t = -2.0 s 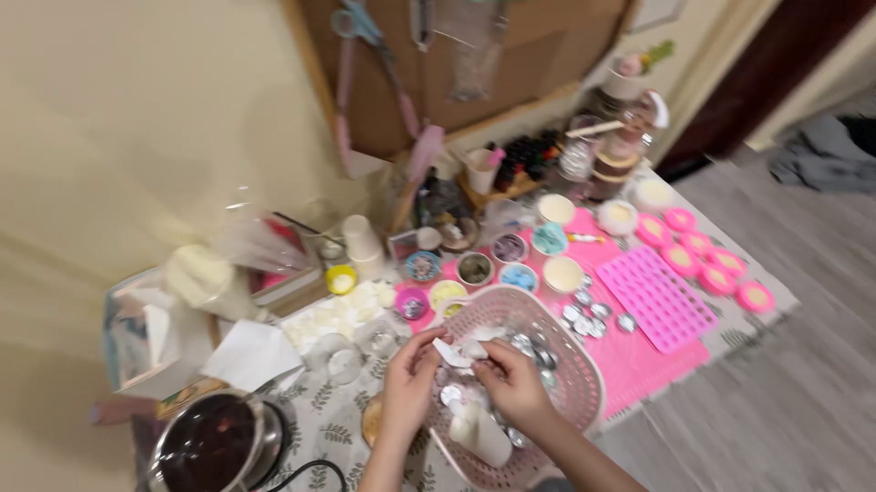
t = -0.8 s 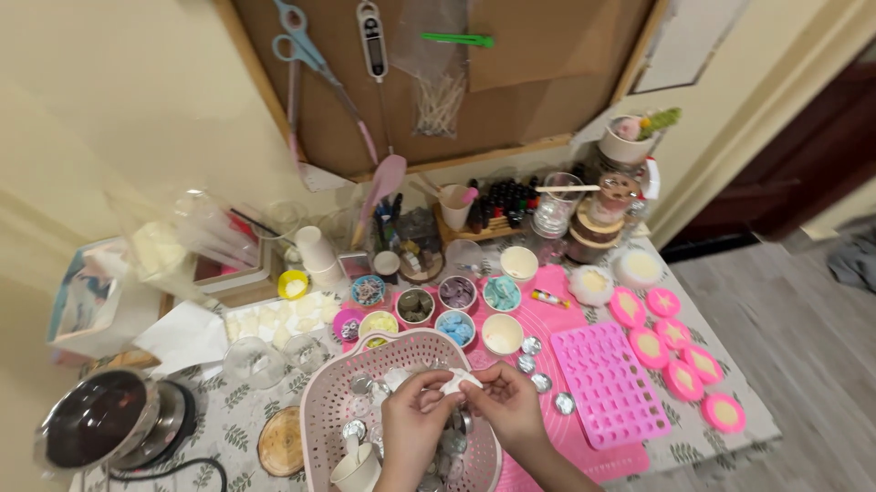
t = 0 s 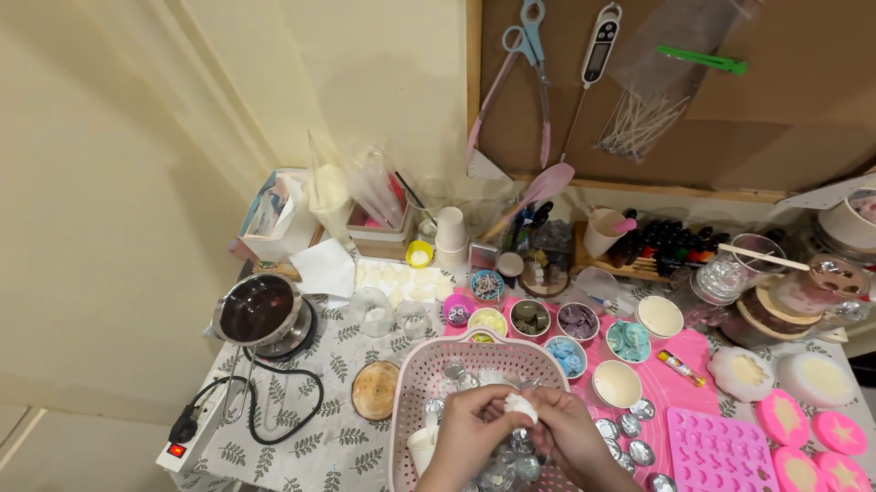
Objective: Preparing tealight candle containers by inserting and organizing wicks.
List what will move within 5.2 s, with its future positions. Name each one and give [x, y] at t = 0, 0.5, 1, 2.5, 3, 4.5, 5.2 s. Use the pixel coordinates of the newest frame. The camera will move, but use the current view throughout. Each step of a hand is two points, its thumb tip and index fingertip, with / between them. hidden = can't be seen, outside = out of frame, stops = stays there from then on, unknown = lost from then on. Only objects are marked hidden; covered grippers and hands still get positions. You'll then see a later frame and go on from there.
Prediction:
white tissue: [520, 407] [538, 397] [555, 414] [486, 388] [486, 388] [492, 383] [517, 379]
paper cup of white wax: [615, 385] [615, 385] [615, 385] [674, 366] [687, 336] [700, 339] [700, 339]
left hand: [526, 418]/[519, 398] [536, 396]/[543, 388] [559, 426]/[557, 397] [517, 419]/[519, 397] [496, 415]/[490, 383] [482, 391]/[473, 387] [517, 411]/[512, 401]
right hand: [533, 394]/[525, 408] [544, 414]/[539, 390] [567, 421]/[558, 430] [645, 380]/[688, 348] [669, 348]/[711, 321] [524, 415]/[517, 404] [528, 425]/[529, 411]

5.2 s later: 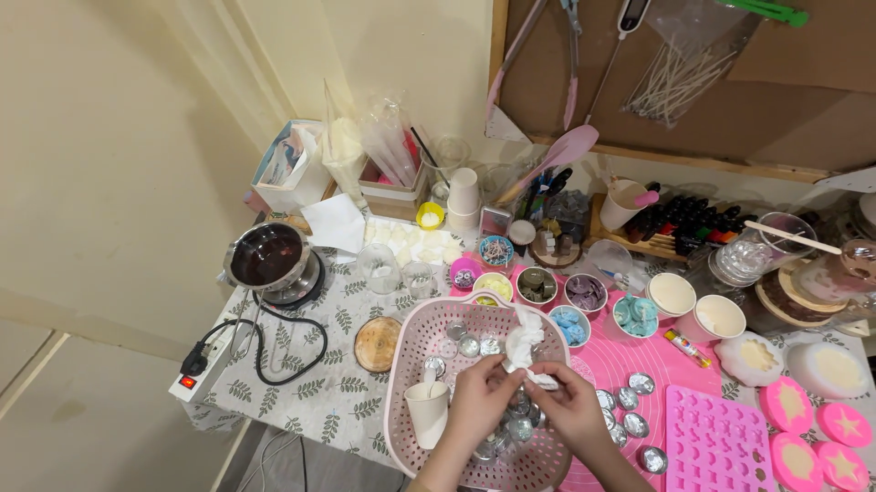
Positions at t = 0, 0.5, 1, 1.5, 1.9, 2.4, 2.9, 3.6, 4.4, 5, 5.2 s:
white tissue: [524, 346] [529, 352] [519, 382] [528, 372] [519, 382] [521, 372] [514, 381] [539, 391] [531, 393] [524, 384] [525, 381]
aluminium tealight cup: hidden hidden hidden hidden hidden [492, 346] [502, 356] [518, 371] [516, 369] stops
left hand: [522, 375]/[517, 366] [509, 357]/[517, 364] [495, 344]/[503, 350] [505, 339]/[508, 340] [493, 342]/[501, 348] [500, 351]/[498, 342] [501, 356]/[511, 350] [519, 381]/[522, 355] [521, 387]/[521, 359] [511, 370]/[515, 355] [517, 378]/[519, 353]
right hand: [531, 390]/[533, 377] [534, 390]/[522, 369] [510, 385]/[514, 371] [530, 362]/[518, 364] [514, 382]/[513, 371] [512, 364]/[511, 354] [510, 400]/[513, 362] [535, 371]/[525, 371] [529, 376]/[526, 382] [519, 385]/[519, 371] [524, 379]/[522, 371]

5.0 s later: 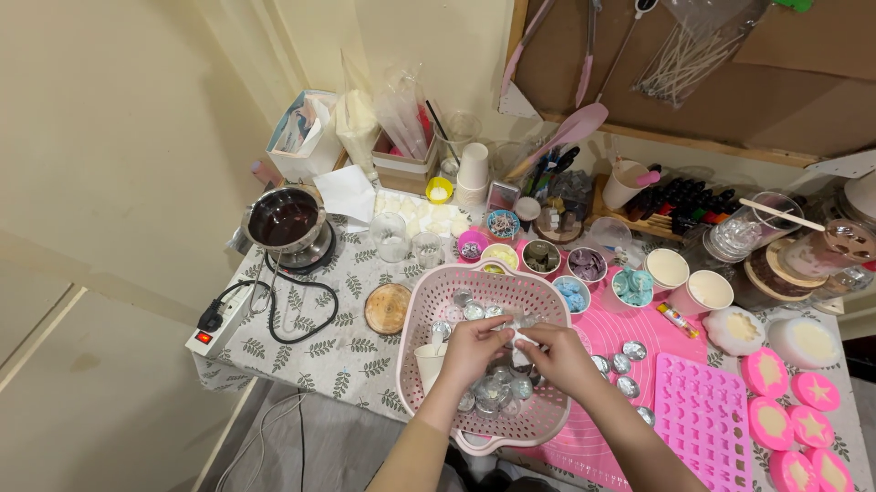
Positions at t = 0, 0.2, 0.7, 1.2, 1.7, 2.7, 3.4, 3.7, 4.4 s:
white tissue: [521, 346] [522, 344] [529, 332] [524, 327] [520, 331] [523, 338] [548, 330] [546, 334] [652, 358]
aluminium tealight cup: [512, 325] [515, 327] [523, 322] [512, 325] [509, 321] [510, 333] [516, 325] [519, 323] [629, 434]
left hand: [509, 333]/[513, 320] [515, 339]/[518, 317] [518, 341]/[520, 315] [512, 338]/[515, 316] [505, 327]/[508, 314] [511, 340]/[514, 324] [508, 333]/[515, 310] [504, 324]/[515, 304] [609, 424]/[612, 429]
right hand: [517, 345]/[517, 333] [521, 341]/[519, 335] [534, 330]/[528, 323] [522, 336]/[520, 328] [525, 338]/[522, 322] [523, 348]/[522, 335] [558, 329]/[542, 341] [566, 327]/[550, 341] [664, 358]/[653, 360]

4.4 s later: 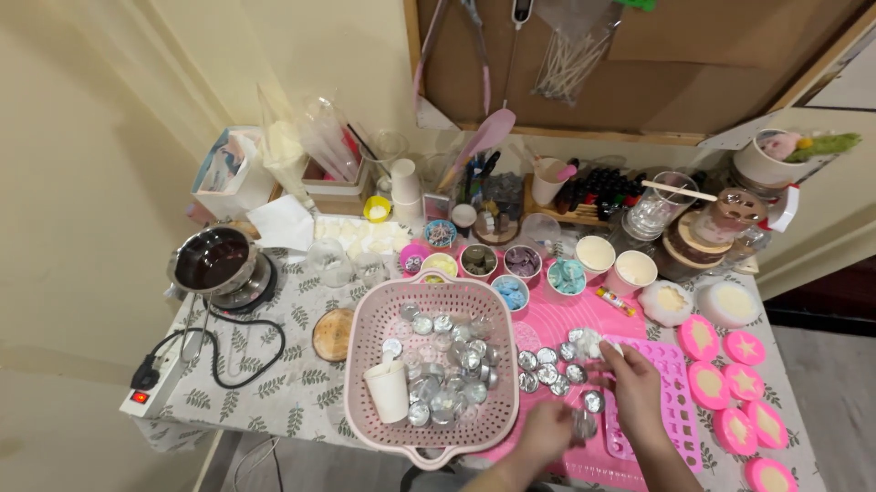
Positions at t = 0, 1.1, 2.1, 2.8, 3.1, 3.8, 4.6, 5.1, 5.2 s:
white tissue: [597, 347] [581, 386] [547, 383] [552, 392] [562, 385] [563, 385] [564, 385] [560, 378] [559, 377]
pink plastic basket: [431, 366] [416, 366] [392, 348] stops
aluminium tealight cup: [582, 425] [547, 404] [547, 404] [547, 404] [547, 404] [542, 413] [526, 401] stops
aluminium tealight cup: [528, 381] [528, 381] hidden [503, 374] [491, 374] stops
aluminium tealight cup: [547, 373] [547, 373] [547, 373] [547, 373] [547, 373] [517, 372] [506, 380] stops
aluminium tealight cup: [558, 387] [558, 387] [534, 389] [543, 387] [546, 387] [544, 382] [542, 379] [529, 382] [528, 381]
left hand: [571, 418]/[575, 421] [535, 429]/[509, 398] [517, 403]/[512, 370] [500, 394]/[495, 382] [495, 392]/[488, 379] [509, 394]/[508, 371] [522, 420]/[509, 400] [521, 406]/[505, 410] [511, 406]/[499, 410]
right hand: [607, 345]/[599, 349] [595, 375]/[587, 378] [538, 385]/[543, 377] [544, 394]/[543, 376] [552, 387]/[559, 386] [537, 411]/[550, 415] [547, 378]/[562, 381] [533, 382]/[549, 388] [541, 375]/[554, 378]

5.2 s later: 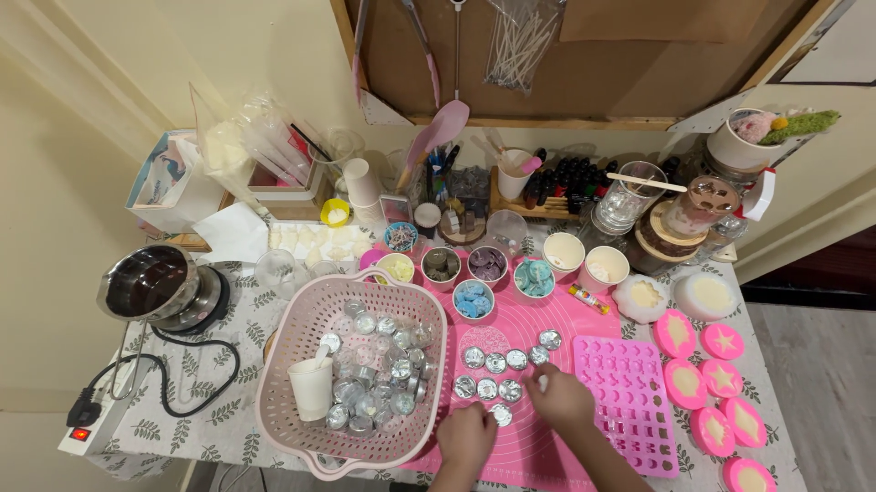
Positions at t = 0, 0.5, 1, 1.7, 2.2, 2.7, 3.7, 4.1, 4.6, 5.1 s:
white tissue: [542, 384] [573, 371] [559, 382] [570, 394] [565, 364] hidden hidden hidden hidden hidden
aluminium tealight cup: [500, 414] [483, 408] [467, 412] [460, 404] [461, 405] [461, 405] [461, 405] [461, 405] [461, 416] [461, 416]
aluminium tealight cup: [538, 355] [538, 355] [538, 355] [538, 355] [538, 355] [540, 355] [526, 419] [492, 420] [481, 407] [481, 407]
aluminium tealight cup: [549, 340] [549, 340] [549, 340] [549, 340] [549, 340] [549, 340] [549, 340] [549, 340] [548, 344] [542, 364]
aluminium tealight cup: [552, 372] [558, 364] [538, 385] [539, 395] stops
left hand: [492, 416]/[481, 420] [481, 411]/[467, 424] [466, 417]/[453, 426] [479, 412]/[467, 423] [535, 408]/[530, 385] [545, 411]/[534, 382] [505, 401]/[501, 377] [481, 431]/[478, 410] [501, 448]/[493, 434] [497, 443]/[491, 427]
right hand: [522, 383]/[537, 385] [560, 365]/[571, 358] [543, 380]/[554, 385] [564, 398]/[572, 396] [552, 367]/[559, 356] [544, 372]/[534, 342] [527, 434]/[521, 399] [491, 434]/[490, 402] [542, 362]/[558, 325] [528, 373]/[539, 344]

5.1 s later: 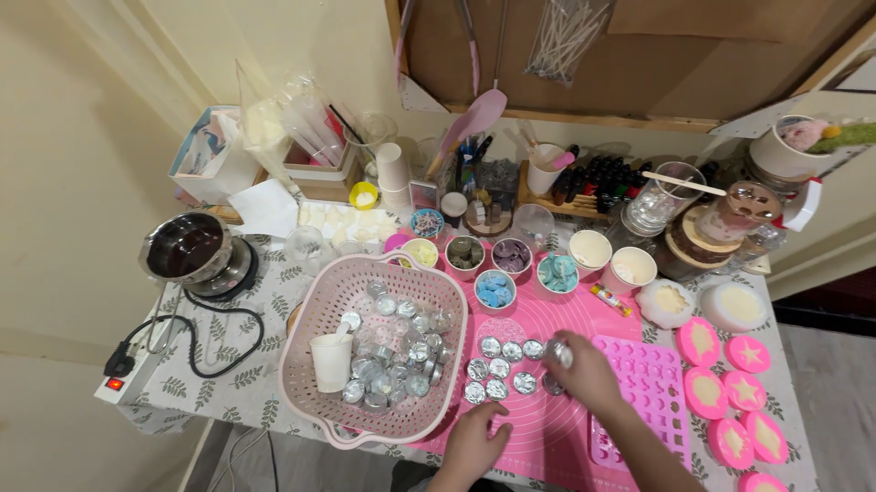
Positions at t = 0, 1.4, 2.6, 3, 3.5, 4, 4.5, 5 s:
white tissue: hidden [491, 362] [482, 362] [487, 377] [490, 376] [482, 375] [482, 382] [482, 394]
aluminium tealight cup: hidden hidden hidden hidden hidden [424, 389] [452, 382] [461, 380]
left hand: [511, 427]/[504, 412] [408, 357]/[395, 327] [413, 355]/[402, 336] [424, 358]/[421, 342] [443, 371]/[437, 359] [435, 392]/[429, 376] [460, 405]/[449, 369] [466, 398]/[455, 363]
right hand: [544, 363]/[557, 336] [480, 360]/[475, 357] [474, 363]/[478, 354] [481, 378]/[486, 373] [486, 375]/[488, 372] [476, 371]/[474, 369] [465, 392]/[466, 373] [485, 376]/[474, 372]

